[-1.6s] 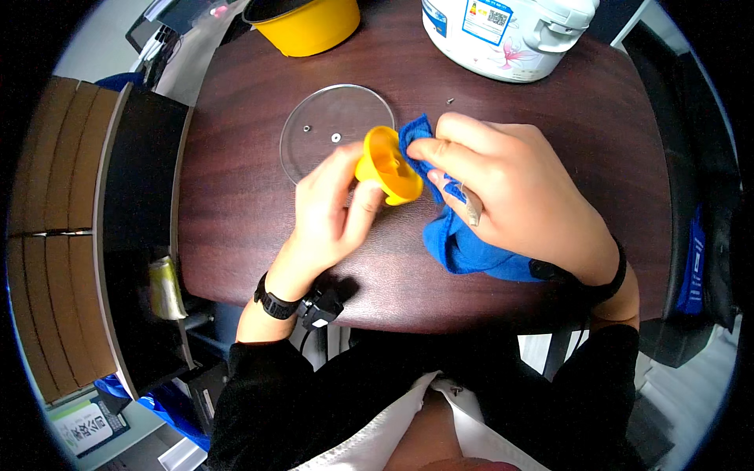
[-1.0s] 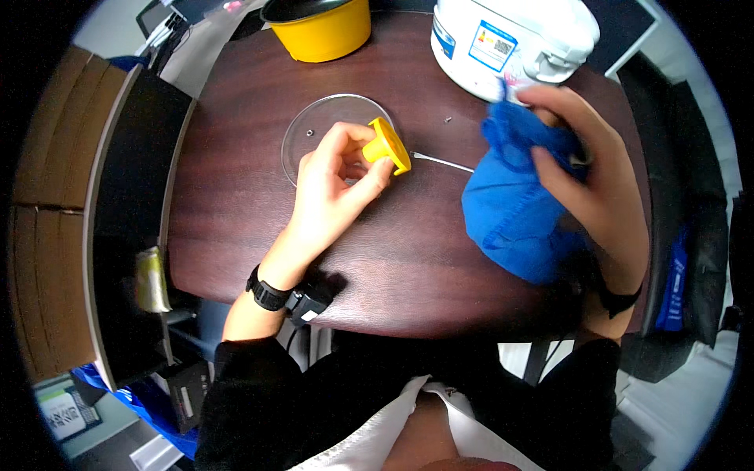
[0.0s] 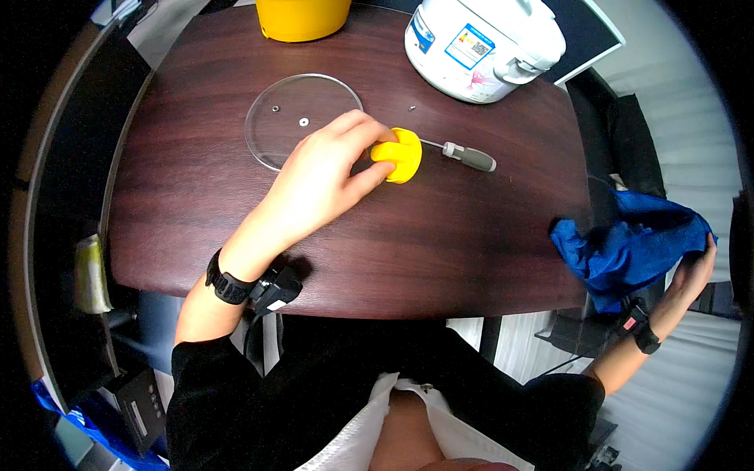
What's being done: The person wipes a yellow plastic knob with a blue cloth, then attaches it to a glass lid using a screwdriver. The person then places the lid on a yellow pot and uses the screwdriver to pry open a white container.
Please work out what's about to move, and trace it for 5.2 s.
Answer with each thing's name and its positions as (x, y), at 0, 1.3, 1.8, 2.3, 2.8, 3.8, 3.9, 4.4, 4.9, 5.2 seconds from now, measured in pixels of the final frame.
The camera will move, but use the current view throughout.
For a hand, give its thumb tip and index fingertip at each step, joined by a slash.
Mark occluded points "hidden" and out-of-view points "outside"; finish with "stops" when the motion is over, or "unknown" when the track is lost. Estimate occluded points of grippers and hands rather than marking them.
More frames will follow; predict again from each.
yellow plastic knob: (398, 155) (395, 175) (392, 178) (417, 225) (412, 221) (412, 197) (412, 197) (419, 206) stops
blue cloth: (630, 247) (539, 202) (523, 194) (519, 208) stops
left hand: (385, 167)/(386, 142) (381, 187)/(390, 161) (382, 194)/(388, 167) (406, 240)/(413, 216) (403, 229)/(415, 207) (412, 212)/(419, 180) (416, 210)/(425, 170) (420, 218)/(437, 177) (416, 219)/(435, 195) (416, 218)/(438, 188)
right hand: (708, 235)/(700, 225) (481, 206)/(470, 183) (463, 197)/(459, 182) (438, 191)/(430, 164) (425, 187)/(430, 164) (447, 194)/(441, 169) (443, 198)/(435, 174) (442, 198)/(429, 170) (441, 197)/(426, 177) (446, 200)/(430, 178)

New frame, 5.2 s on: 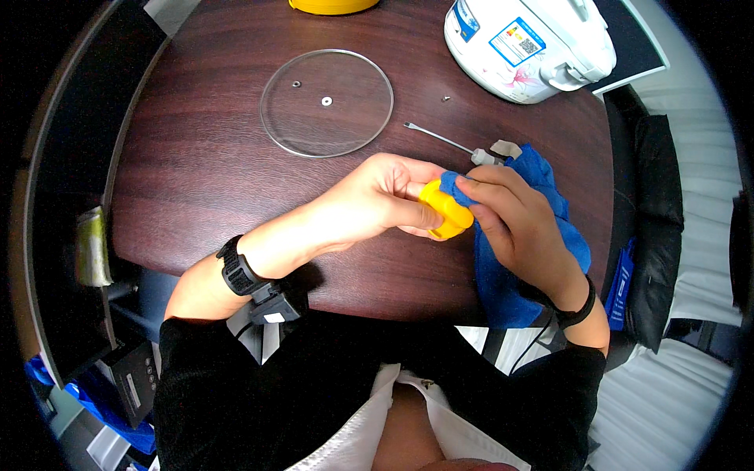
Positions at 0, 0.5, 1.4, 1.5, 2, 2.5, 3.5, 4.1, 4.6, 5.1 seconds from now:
yellow plastic knob: (447, 211) (443, 201) (430, 196) (430, 190) (432, 191) (434, 187) (427, 149) (424, 154) (428, 154) (418, 139)
blue cloth: (554, 233) (553, 231) (506, 269) (502, 268) (501, 267) (499, 264) (504, 242) (500, 248) stops
left hand: (438, 226)/(465, 194) (437, 218)/(463, 174) (422, 205)/(451, 186) (421, 202)/(448, 185) (424, 202)/(454, 186) (424, 205)/(451, 166) (421, 164)/(437, 125) (419, 170)/(436, 130) (432, 170)/(443, 135) (425, 158)/(432, 124)
right hand: (473, 210)/(459, 185) (483, 218)/(473, 191) (449, 193)/(436, 167) (452, 189)/(437, 160) (460, 197)/(443, 166) (476, 196)/(450, 166) (499, 160)/(497, 138) (477, 175)/(472, 153) (475, 171)/(471, 148) (467, 170)/(463, 144)

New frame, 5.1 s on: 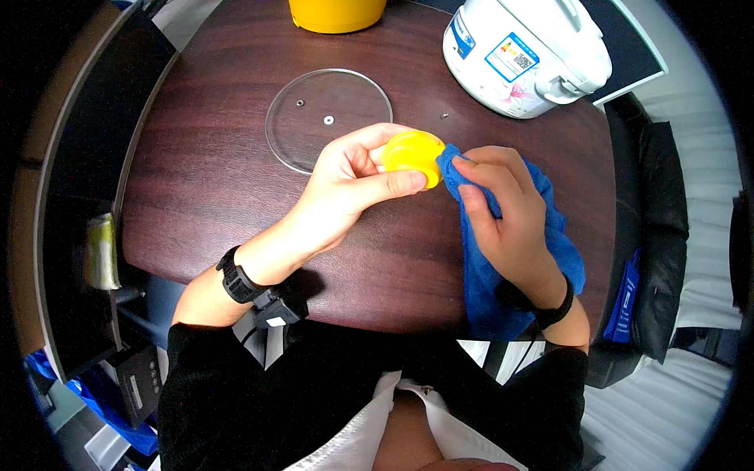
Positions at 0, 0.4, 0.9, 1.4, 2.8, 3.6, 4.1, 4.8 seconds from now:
yellow plastic knob: (413, 158) (407, 135) (412, 157) (417, 164) (418, 177) (408, 146) (413, 156) (413, 171)
blue cloth: (491, 261) (532, 233) (494, 254) (494, 257) (543, 242) (541, 237) (551, 244) (547, 240)
left hand: (420, 176)/(428, 143) (403, 150)/(417, 116) (416, 178)/(425, 142) (421, 191)/(428, 150) (432, 205)/(432, 164) (414, 174)/(403, 135) (430, 189)/(428, 135) (425, 196)/(422, 158)
right hand: (462, 187)/(457, 162) (445, 195)/(440, 172) (468, 172)/(465, 150) (461, 180)/(459, 158) (448, 193)/(453, 164) (441, 212)/(429, 180) (456, 203)/(468, 170) (452, 203)/(456, 178)

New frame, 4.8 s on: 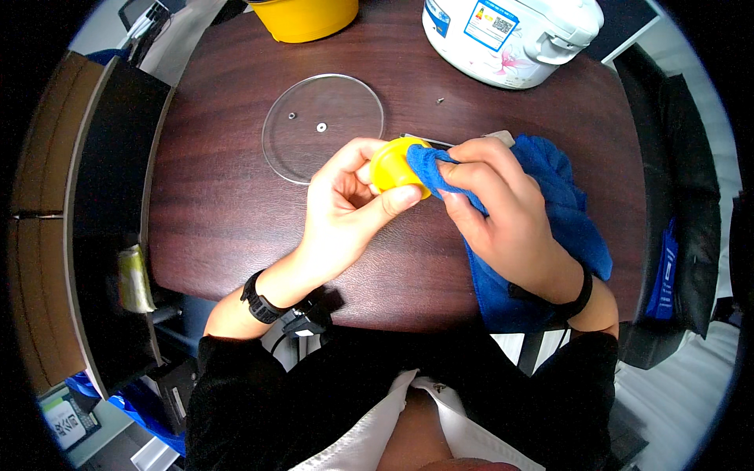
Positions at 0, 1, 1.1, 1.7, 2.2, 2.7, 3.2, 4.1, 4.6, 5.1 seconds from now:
yellow plastic knob: (397, 167) (403, 179) (403, 179) (398, 176) (383, 146) (408, 184) (412, 198) (413, 178) (458, 244) (549, 242)
blue cloth: (557, 224) (558, 222) (559, 223) (562, 224) (513, 256) (568, 223) (577, 225) (542, 272) (525, 248) (571, 206)
left hand: (413, 192)/(406, 152) (430, 205)/(424, 160) (430, 205)/(422, 158) (420, 201)/(409, 151) (402, 181)/(386, 130) (423, 214)/(417, 168) (427, 229)/(420, 186) (412, 189)/(417, 157) (454, 274)/(472, 238) (547, 271)/(564, 244)
right hand: (446, 195)/(442, 168) (440, 199)/(444, 172) (439, 201)/(445, 173) (441, 197)/(442, 170) (469, 166)/(474, 144) (449, 188)/(454, 161) (453, 196)/(471, 168) (466, 159)/(477, 139) (480, 117)/(483, 95) (625, 137)/(611, 118)

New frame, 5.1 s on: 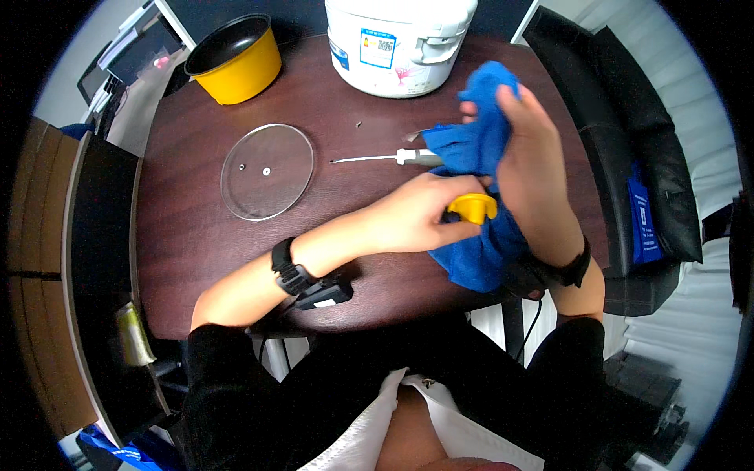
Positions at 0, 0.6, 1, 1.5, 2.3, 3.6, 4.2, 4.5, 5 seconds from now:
yellow plastic knob: (472, 208) (400, 112) (327, 149) (320, 163) (338, 190) (301, 160) (330, 164) stops
blue cloth: (481, 171) (572, 201) (507, 156) (506, 155) (452, 154) (458, 163) (461, 145) stops
left hand: (478, 233)/(487, 205) (420, 138)/(421, 105) (330, 157)/(334, 138) (315, 170)/(320, 150) (361, 201)/(349, 176) (306, 175)/(294, 144) (324, 175)/(331, 148) (311, 171)/(320, 147) (322, 173)/(325, 149)

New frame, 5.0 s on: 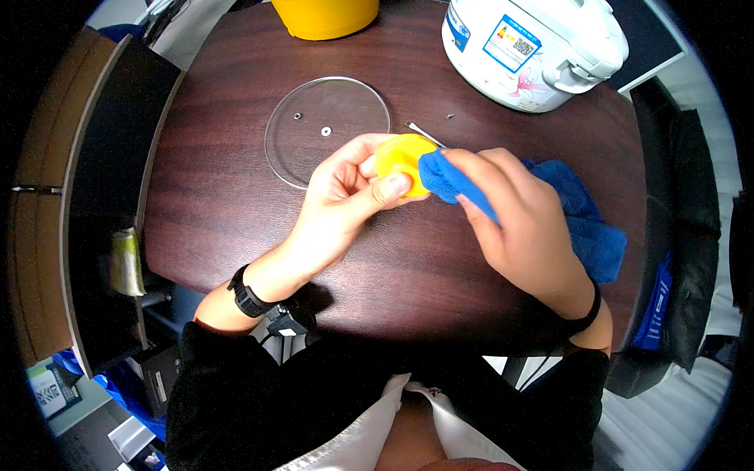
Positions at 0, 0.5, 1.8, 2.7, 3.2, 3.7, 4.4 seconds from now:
yellow plastic knob: (404, 162) (400, 161) (388, 146) (416, 217) (410, 204) (402, 192) (383, 168)
blue cloth: (571, 220) (570, 218) (576, 216) (582, 222) (590, 226) (583, 225) (574, 223)
left hand: (400, 173)/(409, 139) (389, 177)/(394, 130) (380, 166)/(384, 125) (421, 246)/(428, 200) (414, 239)/(419, 183) (408, 228)/(403, 176) (382, 207)/(363, 149)
right hand: (465, 202)/(450, 153) (465, 214)/(454, 184) (471, 223)/(455, 192) (464, 230)/(452, 189) (476, 221)/(461, 177) unknown

